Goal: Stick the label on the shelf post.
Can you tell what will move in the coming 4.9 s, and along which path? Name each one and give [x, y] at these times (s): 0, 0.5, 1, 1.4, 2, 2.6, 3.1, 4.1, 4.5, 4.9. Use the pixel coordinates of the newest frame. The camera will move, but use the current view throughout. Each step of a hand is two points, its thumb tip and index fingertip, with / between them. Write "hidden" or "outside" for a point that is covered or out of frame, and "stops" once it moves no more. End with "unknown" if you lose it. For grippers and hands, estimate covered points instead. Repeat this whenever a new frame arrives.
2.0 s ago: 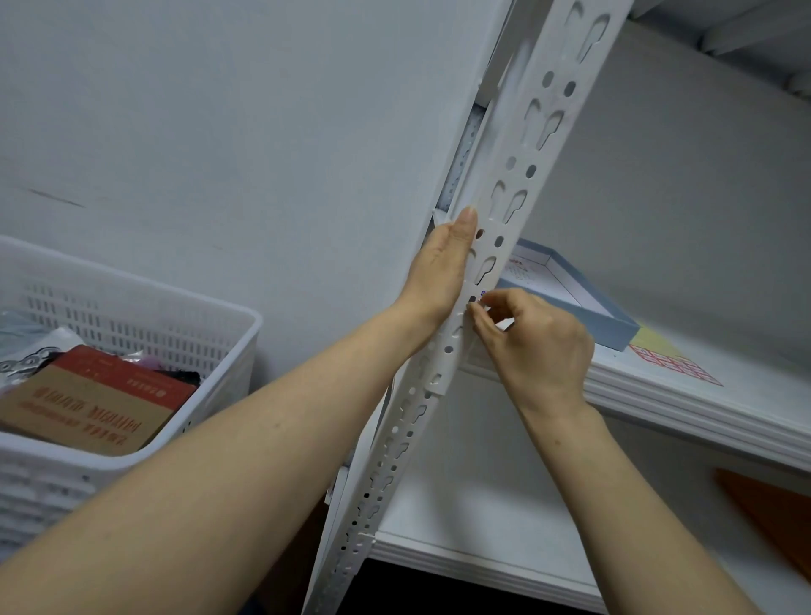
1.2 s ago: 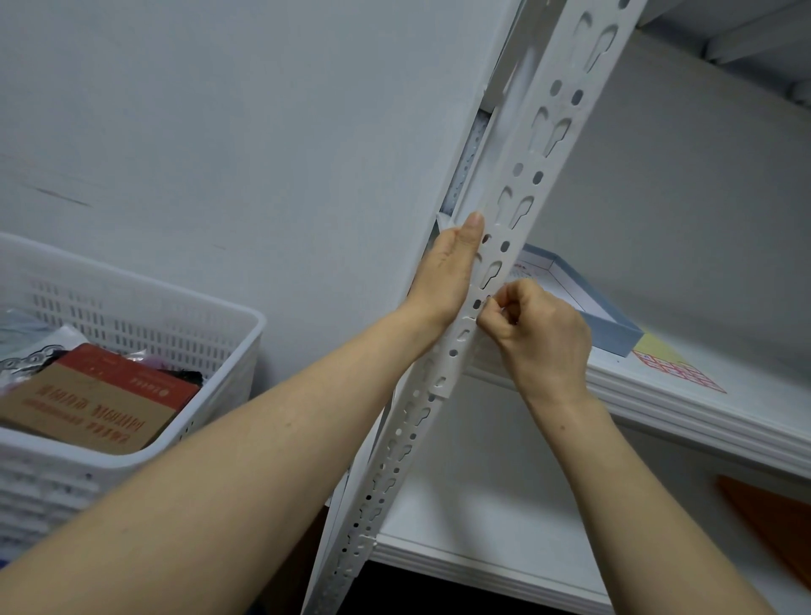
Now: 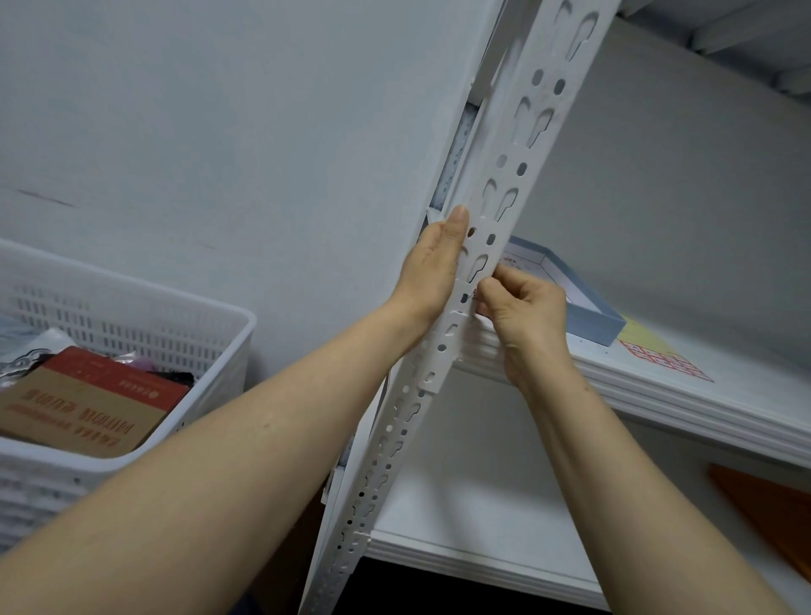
right hand: [476, 288]/[460, 268] [474, 290]/[461, 264] [471, 292]/[463, 260] [468, 298]/[459, 260] [484, 298]/[494, 268] [530, 280]/[520, 269] [558, 272]/[558, 283] [557, 268]/[551, 275] [547, 278]/[547, 265] [538, 263]/[537, 265]

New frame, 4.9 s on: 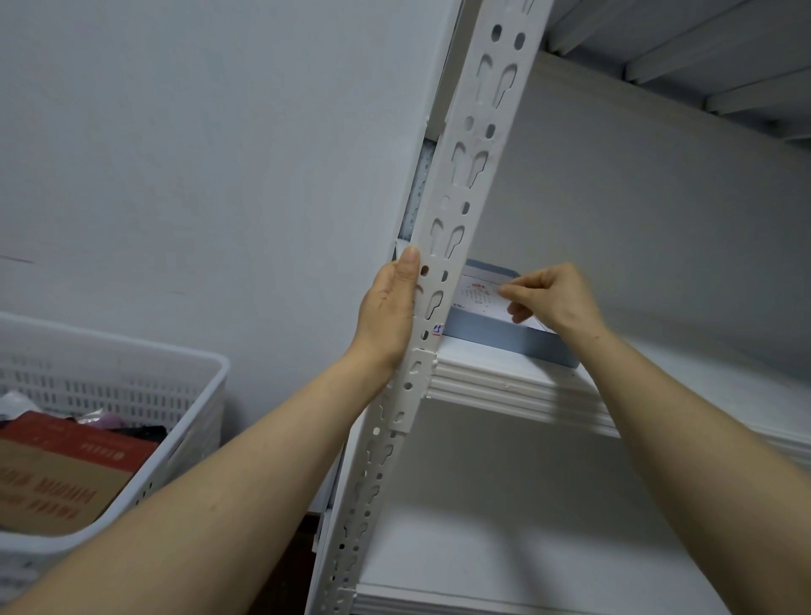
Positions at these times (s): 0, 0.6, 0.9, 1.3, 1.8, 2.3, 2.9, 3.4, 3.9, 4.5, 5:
right hand: [499, 291]/[499, 294] [502, 283]/[500, 269] [449, 329]/[447, 316] [435, 327]/[432, 350] [432, 329]/[447, 350] [436, 332]/[442, 351] [436, 339]/[449, 355] [437, 341]/[431, 348] [434, 319]/[438, 338] [429, 327]/[435, 341] [431, 332]/[439, 336]

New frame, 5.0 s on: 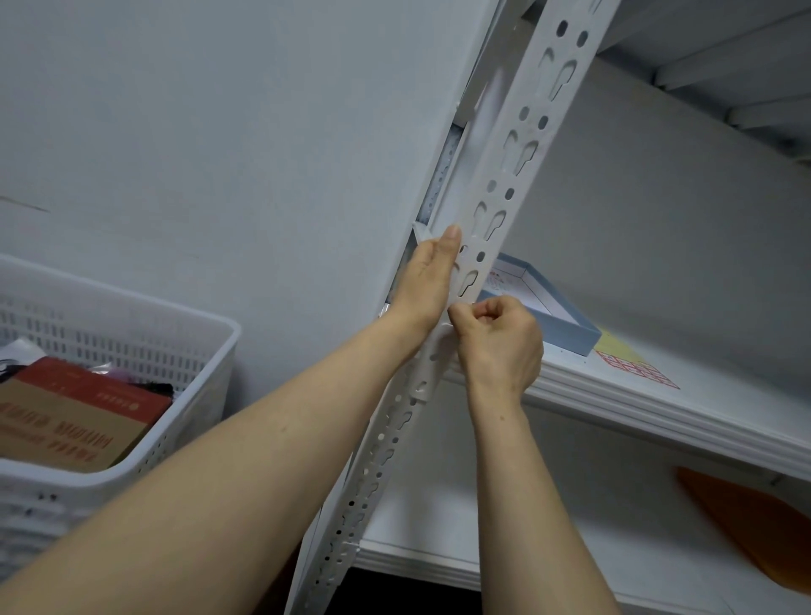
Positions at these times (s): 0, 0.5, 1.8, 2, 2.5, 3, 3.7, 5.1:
left hand: [457, 225]/[464, 246] [458, 223]/[465, 247] [575, 291]/[601, 295] [594, 284]/[604, 294] [595, 279]/[595, 291] [597, 287]/[593, 296] [594, 287]/[594, 297] [563, 283]/[550, 276]
right hand: [462, 308]/[469, 313] [465, 312]/[478, 325] [591, 308]/[600, 318] [593, 295]/[607, 309] [588, 288]/[599, 296] [596, 286]/[603, 291] [598, 289]/[598, 289] [574, 266]/[576, 291]

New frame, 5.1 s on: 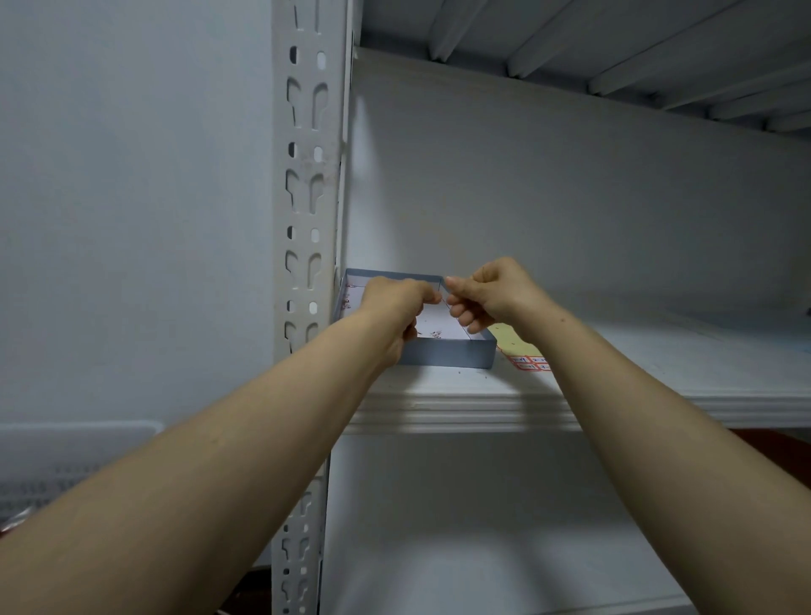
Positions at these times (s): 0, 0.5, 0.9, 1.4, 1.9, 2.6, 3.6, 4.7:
left hand: [438, 300]/[425, 296] [435, 293]/[421, 292] [431, 290]/[419, 290] [431, 292]/[417, 291] [428, 291]/[413, 291] [426, 291]/[413, 289] [257, 272]/[319, 312] [321, 348]/[311, 304]
right hand: [444, 279]/[452, 305] [465, 301]/[452, 280] [472, 297]/[456, 266] [444, 306]/[457, 269] [437, 302]/[447, 278] [436, 314]/[440, 292] [337, 364]/[338, 353] [349, 359]/[339, 349]

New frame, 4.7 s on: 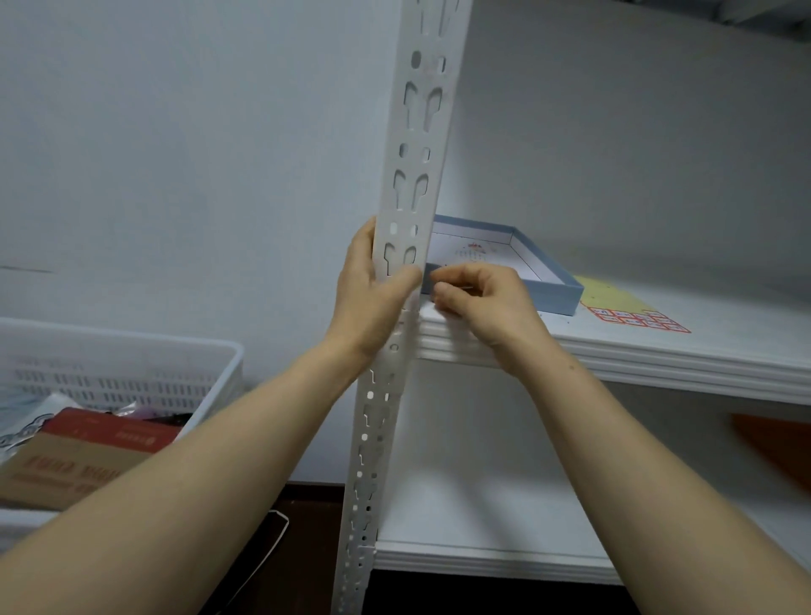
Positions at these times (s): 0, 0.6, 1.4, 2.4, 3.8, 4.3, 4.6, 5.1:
left hand: [421, 270]/[408, 230] [429, 283]/[355, 232] [427, 268]/[348, 218] [420, 281]/[347, 221] [378, 208]/[402, 238] stops
right hand: [437, 289]/[429, 278] [430, 302]/[415, 296] [437, 300]/[419, 294] [436, 302]/[421, 294] [419, 287]/[421, 296] [420, 293]/[423, 291] [414, 289]/[422, 288] [413, 301]/[419, 296]

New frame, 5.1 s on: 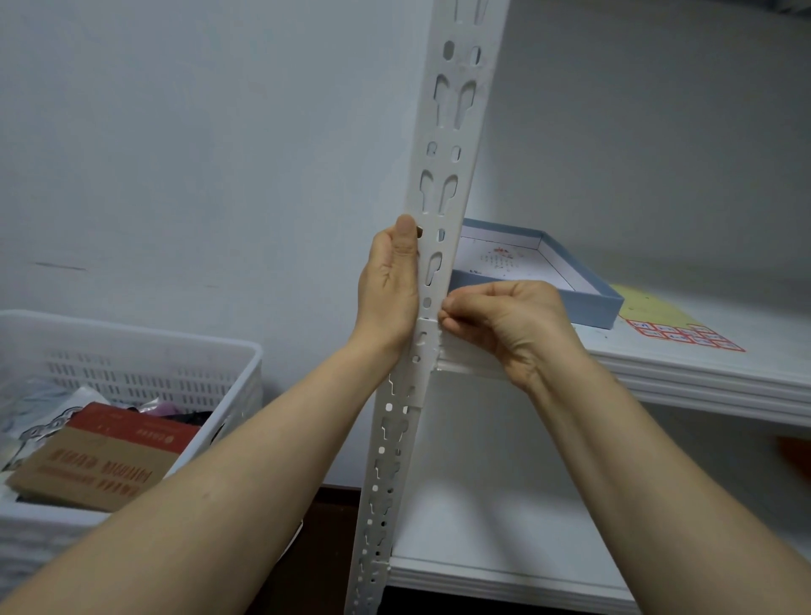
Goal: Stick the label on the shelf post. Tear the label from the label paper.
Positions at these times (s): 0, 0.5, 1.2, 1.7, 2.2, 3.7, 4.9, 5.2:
yellow label sheet with red-bordered stickers: [672, 320] [672, 320] [672, 320] [672, 320] [659, 310] [559, 164] [593, 172] [596, 177]
left hand: [404, 213]/[427, 237] [405, 213]/[427, 238] [393, 202]/[415, 214] [571, 241]/[576, 229] [623, 278]/[627, 259] [529, 213]/[532, 203] [573, 248]/[556, 219] [608, 214]/[604, 184]
right hand: [437, 311]/[444, 306] [440, 309]/[442, 318] [545, 226]/[545, 262] [543, 246]/[529, 255] [687, 321]/[706, 332] [589, 243]/[597, 217] [610, 219]/[599, 212] [603, 226]/[593, 207]

